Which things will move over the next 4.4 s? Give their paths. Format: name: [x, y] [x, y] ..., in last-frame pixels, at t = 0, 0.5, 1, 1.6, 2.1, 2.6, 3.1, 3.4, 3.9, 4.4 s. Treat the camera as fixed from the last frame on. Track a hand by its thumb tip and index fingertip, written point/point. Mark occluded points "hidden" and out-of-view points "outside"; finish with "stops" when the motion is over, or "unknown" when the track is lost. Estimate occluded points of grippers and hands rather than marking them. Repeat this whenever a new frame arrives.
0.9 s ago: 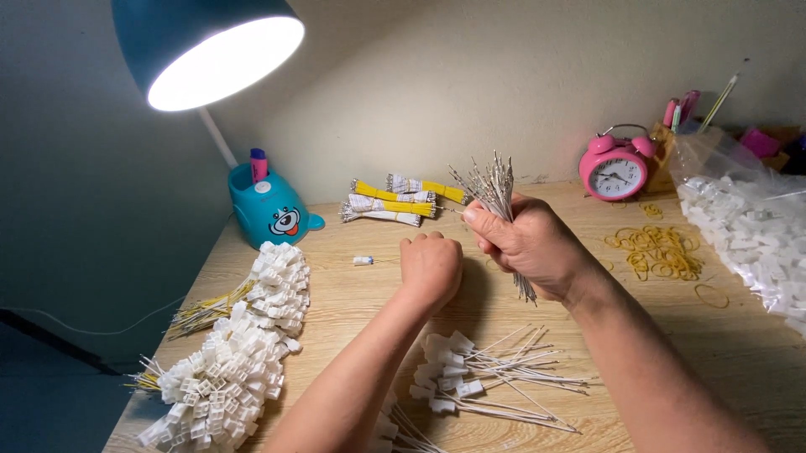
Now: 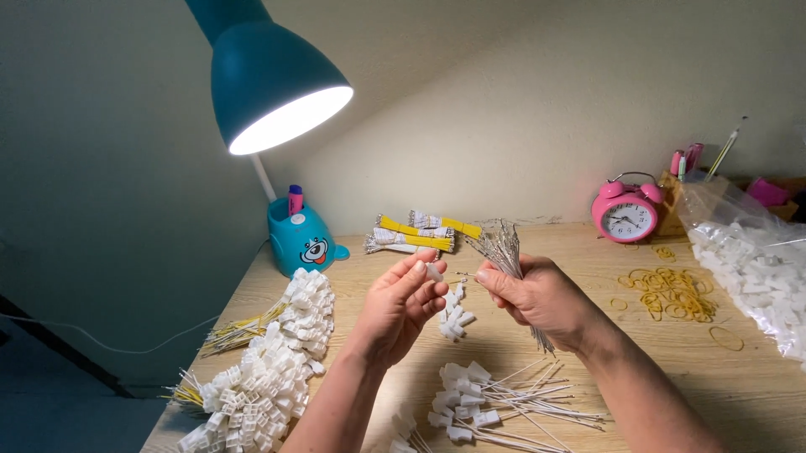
bundle of white wires with metal tips: [513, 269] [511, 275] [513, 273] [507, 274] [503, 279] [496, 286] [490, 288] stops
small white plastic connector: [433, 272] [444, 284] [442, 287] [451, 290] [455, 292] [458, 297] stops
left hand: [425, 264]/[434, 256] [437, 285]/[442, 263] [437, 282]/[447, 267] [441, 290]/[443, 262] [445, 290]/[444, 264] [453, 294]/[449, 273] stops
right hand: [477, 272]/[484, 280] [480, 287]/[488, 293] [485, 289]/[492, 291] [487, 295]/[492, 299] [486, 298]/[494, 305] [483, 301]/[501, 310] [487, 306]/[501, 309] [487, 303]/[497, 307] [491, 305]/[501, 308] [485, 307]/[490, 309]

